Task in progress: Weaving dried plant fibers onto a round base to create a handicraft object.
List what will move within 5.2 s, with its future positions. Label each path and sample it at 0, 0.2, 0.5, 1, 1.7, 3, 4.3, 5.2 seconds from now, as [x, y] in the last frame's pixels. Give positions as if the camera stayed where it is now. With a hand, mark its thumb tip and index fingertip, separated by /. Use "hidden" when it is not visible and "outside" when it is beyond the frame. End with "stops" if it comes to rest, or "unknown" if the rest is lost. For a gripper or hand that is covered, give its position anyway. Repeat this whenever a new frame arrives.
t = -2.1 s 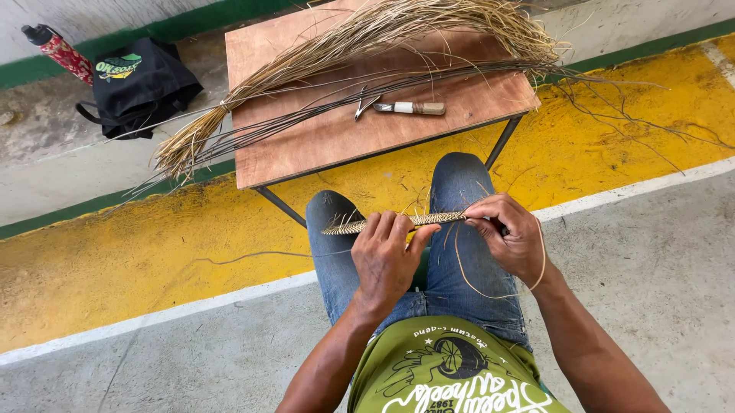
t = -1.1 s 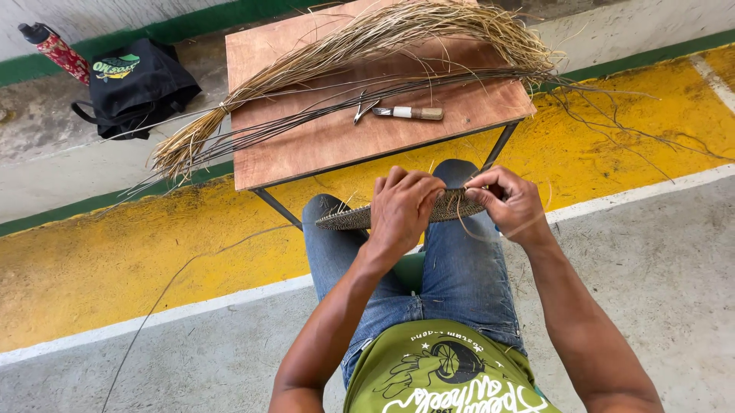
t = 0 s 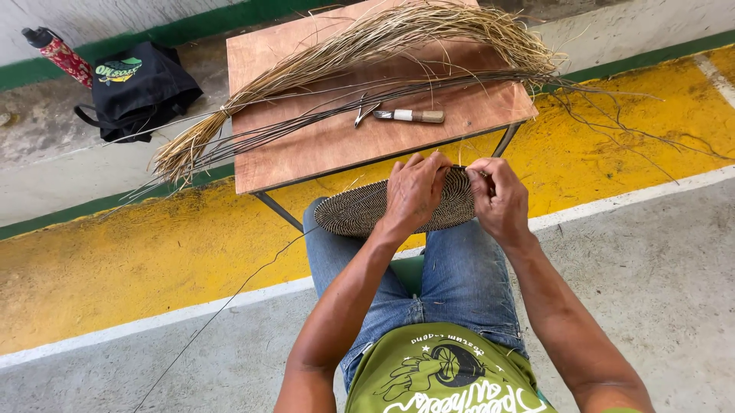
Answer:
thin pale fiber strand: [461, 155] [487, 139] [487, 100] [461, 96] [493, 152] [470, 158] [490, 161] [467, 146]
left hand: [445, 170]/[447, 164] [448, 178]/[451, 170] [441, 182]/[467, 163] [439, 183]/[463, 159] [442, 199]/[468, 176] [444, 201]/[475, 179] [443, 192]/[469, 170] [448, 187]/[469, 161]
right hand: [469, 171]/[474, 166] [473, 162]/[478, 160] [466, 156]/[468, 156] [461, 177]/[469, 169] [458, 160]/[456, 149] [477, 138]/[476, 131] [479, 186]/[487, 166] [471, 180]/[475, 172]

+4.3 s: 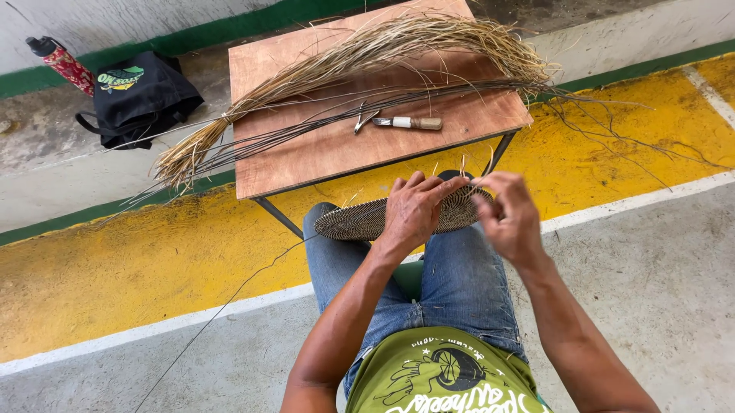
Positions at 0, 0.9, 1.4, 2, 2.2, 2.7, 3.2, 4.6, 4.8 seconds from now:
thin pale fiber strand: [485, 168] [463, 153] [466, 170] [458, 129] [454, 131] [478, 74] [468, 145] [534, 189] [467, 238]
small hand tool with blue end: hidden hidden hidden hidden [533, 207] [509, 202] hidden [577, 209] [516, 213]
left hand: [440, 198]/[465, 176] [444, 193]/[464, 167] [453, 190]/[454, 181] [447, 191]/[468, 178] [447, 200]/[469, 184] [449, 200]/[469, 183] [448, 183]/[461, 171] [443, 185]/[463, 171] [443, 194]/[467, 176]
right hand: [475, 191]/[482, 173] [467, 186]/[470, 178] [476, 148]/[478, 148] [493, 142]/[494, 149] [485, 153]/[486, 180] [473, 161]/[468, 168] [463, 183]/[466, 174] [612, 182]/[617, 190] [505, 161]/[502, 148]

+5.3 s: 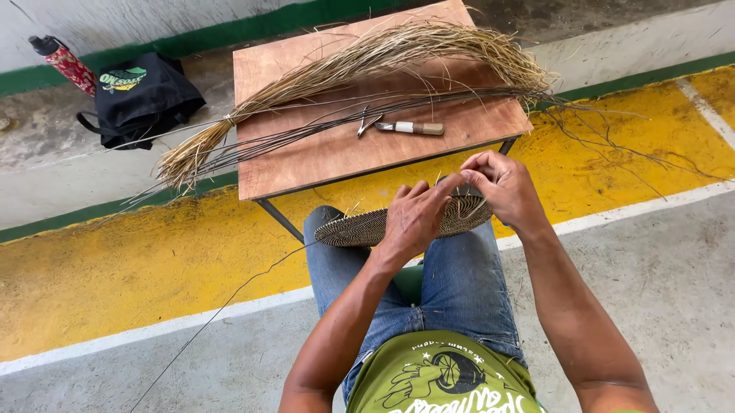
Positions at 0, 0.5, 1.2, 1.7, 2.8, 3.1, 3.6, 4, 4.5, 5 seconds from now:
thin pale fiber strand: [463, 217] [462, 219] [473, 198] [467, 163] [494, 152] [500, 152] [462, 157] [475, 125] [438, 140] [460, 138]
left hand: [446, 204]/[460, 178] [449, 202]/[454, 184] [448, 195]/[451, 185] [449, 195]/[456, 184] [450, 193]/[462, 175] [451, 191]/[462, 177] [447, 183]/[450, 177] [451, 187]/[455, 179] [442, 179]/[460, 168] [445, 179]/[458, 165]
right hand: [466, 172]/[464, 169] [465, 182]/[463, 175] [477, 182]/[481, 169] [466, 169]/[468, 168] [458, 197]/[458, 189] [477, 196]/[473, 190] [469, 199]/[474, 177] [468, 168]/[467, 165] [464, 157]/[464, 150] [466, 178]/[464, 174]

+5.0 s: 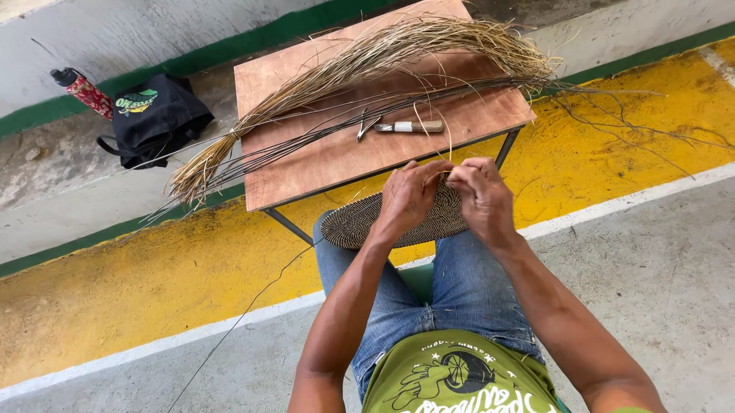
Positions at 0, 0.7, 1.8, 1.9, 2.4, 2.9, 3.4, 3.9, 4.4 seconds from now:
oval woven fiber base: [404, 213] [402, 227] [401, 226] [402, 228] [403, 244] [403, 245] [399, 238] stops
thin pale fiber strand: [448, 138] [460, 231] [457, 229] [464, 246] [485, 301] [480, 304] [468, 284] [463, 232] [502, 203]
small hand tool with blue end: hidden hidden hidden hidden [500, 243] [498, 253] [491, 243] [494, 217] hidden
left hand: [439, 179]/[450, 165] [439, 210]/[454, 187] [439, 206]/[434, 199] [443, 209]/[435, 204] [448, 253]/[434, 246] [451, 255]/[426, 258] [441, 251]/[427, 254] [441, 219]/[431, 216] [439, 218]/[434, 210]
right hand: [458, 178]/[455, 173] [439, 174]/[435, 166] [454, 188]/[450, 192] [454, 197]/[451, 198] [473, 249]/[469, 235] [468, 250]/[468, 240] [462, 240]/[466, 232] [466, 218]/[469, 214] [464, 217]/[466, 213]

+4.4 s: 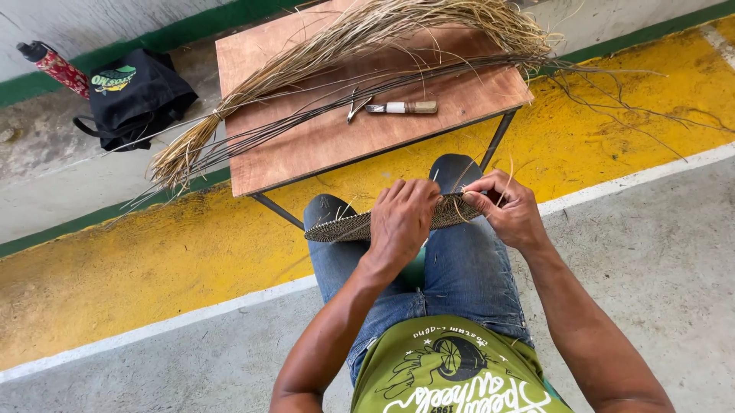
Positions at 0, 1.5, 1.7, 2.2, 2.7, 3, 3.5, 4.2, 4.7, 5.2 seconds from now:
thin pale fiber strand: [505, 186] [499, 144] [494, 135] [514, 135] [454, 153] [440, 132] [442, 132] [455, 91] [460, 141] [439, 143]
small hand tool with blue end: hidden [512, 210] [508, 204] [496, 184] hidden hidden hidden [505, 199] hidden hidden
left hand: [440, 200]/[435, 192] [436, 199]/[459, 177] [436, 193]/[458, 175] [435, 191]/[453, 174] [442, 191]/[455, 175] [439, 179]/[451, 161] [440, 182]/[453, 166] [437, 208]/[457, 184] [435, 199]/[453, 178] [438, 176]/[454, 162]
right hand: [465, 199]/[467, 195] [461, 172]/[460, 175] [464, 175]/[463, 175] [471, 172]/[473, 170] [451, 129]/[451, 128] [454, 176]/[458, 168] [484, 152]/[494, 147] [460, 160]/[455, 164] [455, 174]/[457, 160] [465, 233]/[461, 235]

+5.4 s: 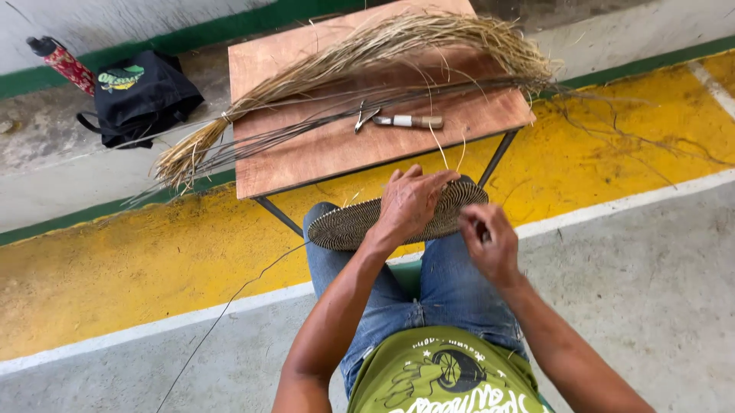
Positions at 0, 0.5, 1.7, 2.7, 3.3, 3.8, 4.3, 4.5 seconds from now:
thin pale fiber strand: [442, 149] [440, 161] [456, 237] [459, 214] [462, 203] [464, 191] [464, 174] [464, 171]
small hand tool with blue end: hidden hidden [490, 190] [485, 195] [491, 195] [490, 184] [511, 210] [510, 198]
left hand: [437, 188]/[456, 169] [436, 189]/[454, 170] [442, 210]/[443, 197] [444, 215]/[443, 208] [443, 197]/[446, 189] [436, 203]/[457, 183] [442, 204]/[462, 185] [443, 201]/[459, 184]
right hand: [457, 217]/[462, 207] [511, 187]/[517, 192] [461, 184]/[460, 173] [457, 195]/[452, 180] [464, 185]/[471, 182] [458, 183]/[462, 182] [479, 190]/[483, 185] [479, 176]/[484, 174]

